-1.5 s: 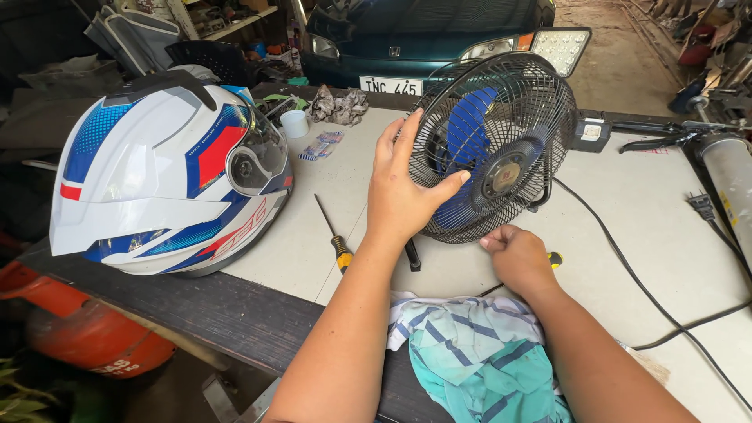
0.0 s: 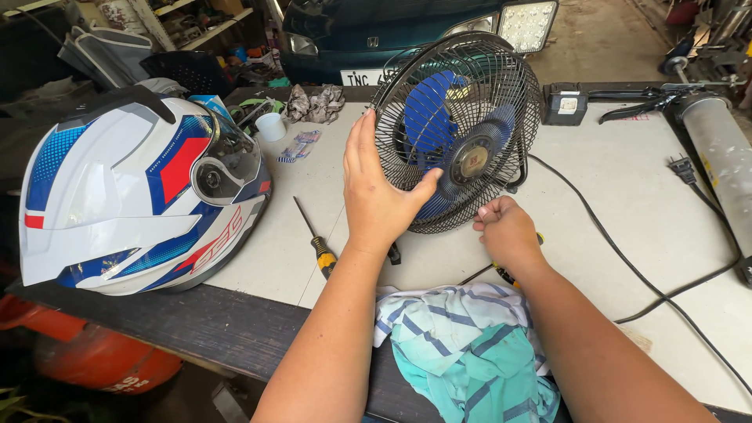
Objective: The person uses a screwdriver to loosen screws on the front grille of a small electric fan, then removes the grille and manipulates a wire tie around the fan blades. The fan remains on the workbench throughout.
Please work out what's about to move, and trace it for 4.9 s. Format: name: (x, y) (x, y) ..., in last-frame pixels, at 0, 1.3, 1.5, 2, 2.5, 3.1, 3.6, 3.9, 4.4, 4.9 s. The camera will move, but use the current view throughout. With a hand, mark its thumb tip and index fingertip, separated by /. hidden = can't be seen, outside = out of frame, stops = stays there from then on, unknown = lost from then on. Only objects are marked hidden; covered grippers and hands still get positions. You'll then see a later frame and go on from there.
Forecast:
small black fan with blue blades: (452, 129) (447, 130) (445, 129) (437, 131) (414, 132) (385, 130) (376, 135) (369, 143) (378, 141) (378, 141)
round black wire front grille: (468, 141) (464, 142) (464, 142) (454, 144) (435, 146) (410, 139) (401, 146) (396, 154) (406, 151) (406, 154)
left hand: (435, 175)/(369, 111) (438, 172)/(378, 126) (431, 169)/(377, 126) (421, 166)/(375, 127) (418, 165)/(362, 117) (433, 172)/(364, 125) (429, 173)/(355, 115) (424, 170)/(345, 104) (422, 167)/(355, 114) (421, 168)/(351, 114)
right hand: (482, 209)/(481, 214) (479, 215)/(478, 221) (478, 215)/(478, 222) (483, 217)/(487, 222) (430, 113)/(430, 109) (382, 101)/(380, 103) (385, 106)/(375, 105) (375, 117)/(350, 79) (378, 117)/(356, 73) (372, 123)/(362, 103)

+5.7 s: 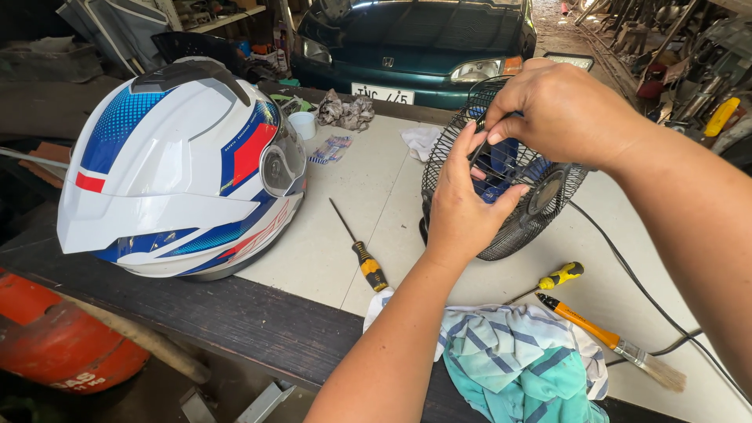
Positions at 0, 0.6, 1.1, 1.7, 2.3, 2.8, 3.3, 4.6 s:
left hand: (527, 192)/(469, 122) (534, 193)/(458, 128) (522, 192)/(468, 132) (518, 192)/(467, 133) (521, 192)/(468, 133) (520, 188)/(472, 137) (520, 187)/(474, 136) (472, 148)/(470, 135)

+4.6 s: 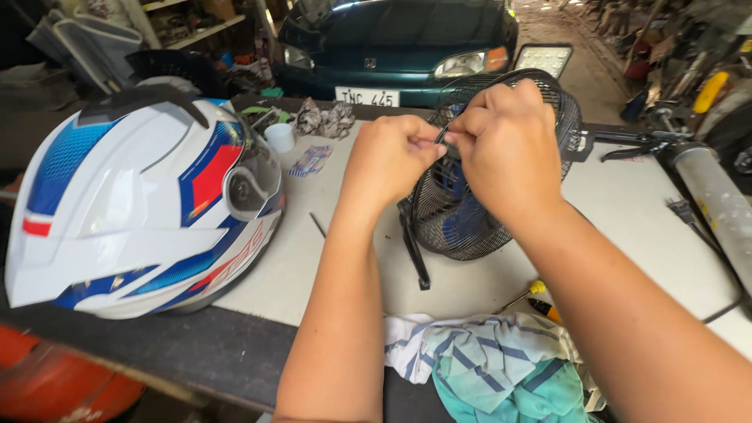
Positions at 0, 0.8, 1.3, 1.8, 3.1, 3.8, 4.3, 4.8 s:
small black fan with blue blades: (479, 162) (483, 155) (471, 148) (469, 160) (475, 161) (466, 159) (464, 159) (460, 159)
round black wire front grille: (499, 170) (504, 164) (515, 169) (494, 170) (501, 173) (495, 171) (492, 170) (488, 170)
left hand: (440, 150)/(437, 136) (441, 175)/(427, 165) (468, 191)/(460, 176) (445, 159)/(453, 135) (439, 147)/(451, 129) (444, 154)/(434, 134) (449, 149)/(445, 128) (446, 149)/(446, 130)
right hand: (454, 136)/(456, 129) (461, 143)/(468, 147) (491, 157)/(492, 156) (475, 136)/(481, 132) (458, 133)/(466, 109) (457, 133)/(459, 116) (456, 134)/(466, 119) (451, 131)/(454, 119)

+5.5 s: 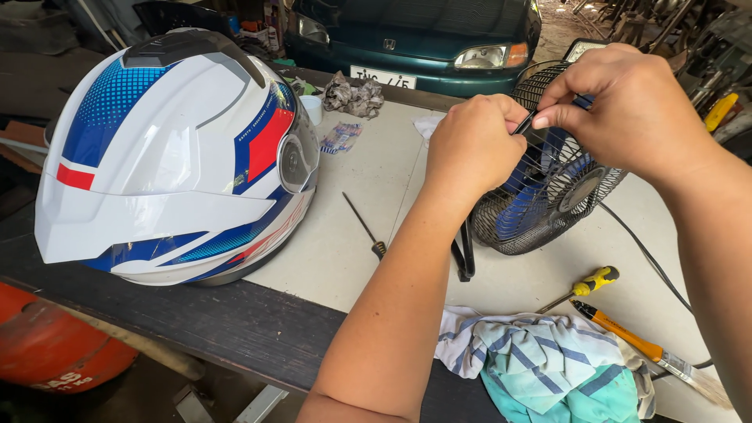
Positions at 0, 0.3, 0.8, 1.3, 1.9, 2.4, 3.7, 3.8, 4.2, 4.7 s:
small black fan with blue blades: (533, 155) (537, 156) (549, 154) (553, 156) (556, 157) (555, 157) (545, 155) stops
round black wire front grille: (564, 172) (569, 170) (573, 165) (574, 168) (577, 168) (579, 168) (573, 167) stops
left hand: (520, 141)/(525, 123) (520, 139)/(527, 123) (522, 138)/(526, 123) (523, 139)/(521, 127) (524, 151)/(517, 138) (512, 173)/(509, 170) (499, 161)/(501, 156) (496, 161)/(498, 153) (492, 155)/(498, 146) (513, 157)/(499, 137)
right hand: (538, 122)/(554, 110) (541, 122)/(556, 100) (533, 127)/(549, 130) (534, 128)/(542, 131) (549, 131)/(548, 142) (549, 136)/(547, 145) (553, 124)/(557, 128) (551, 122)/(559, 125) (551, 125)/(556, 133) (544, 127)/(549, 134)

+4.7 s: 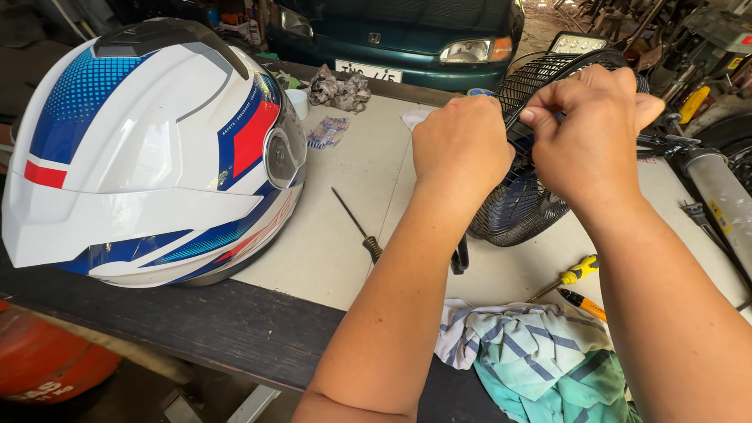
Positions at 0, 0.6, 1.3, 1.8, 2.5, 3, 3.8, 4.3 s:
small black fan with blue blades: (531, 143) (547, 142) (566, 137) (600, 148) stops
round black wire front grille: (557, 153) (568, 153) (591, 147) (625, 156) (621, 158) stops
small metal fastener: hidden hidden hidden (727, 88) (732, 85) (696, 87) (710, 90) (739, 89)
left hand: (503, 146)/(488, 126) (499, 140)/(487, 121) (519, 140)/(508, 122) (550, 156)/(532, 140) (553, 146)/(531, 148) (548, 149)/(533, 143) stops
right hand: (532, 115)/(538, 122) (544, 112)/(545, 118) (629, 115)/(618, 124) (738, 91)/(730, 97) (737, 89)/(736, 100) (698, 90)/(684, 96) (722, 95)/(713, 103) outside/(740, 106)

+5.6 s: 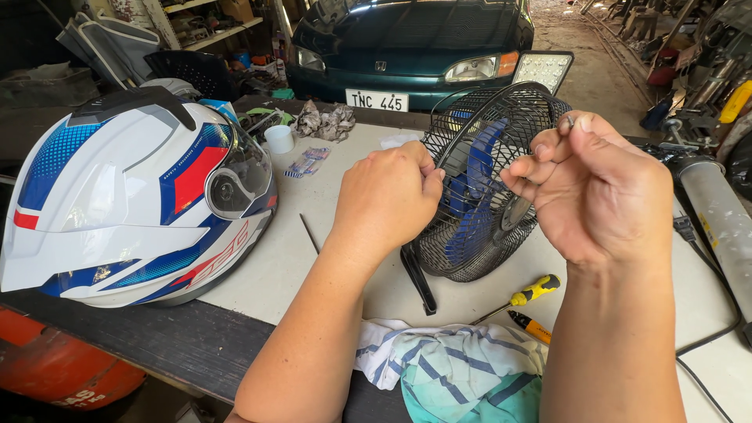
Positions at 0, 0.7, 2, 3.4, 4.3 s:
small metal fastener: (565, 122) (564, 121) (467, 161) (445, 161) (449, 168)
left hand: (436, 174)/(423, 178) (438, 175)/(425, 177) (442, 174)/(442, 162) stops
right hand: (585, 121)/(567, 134) (585, 123)/(566, 135) (477, 158)/(480, 161) (458, 166)/(465, 166) (461, 170)/(463, 168)

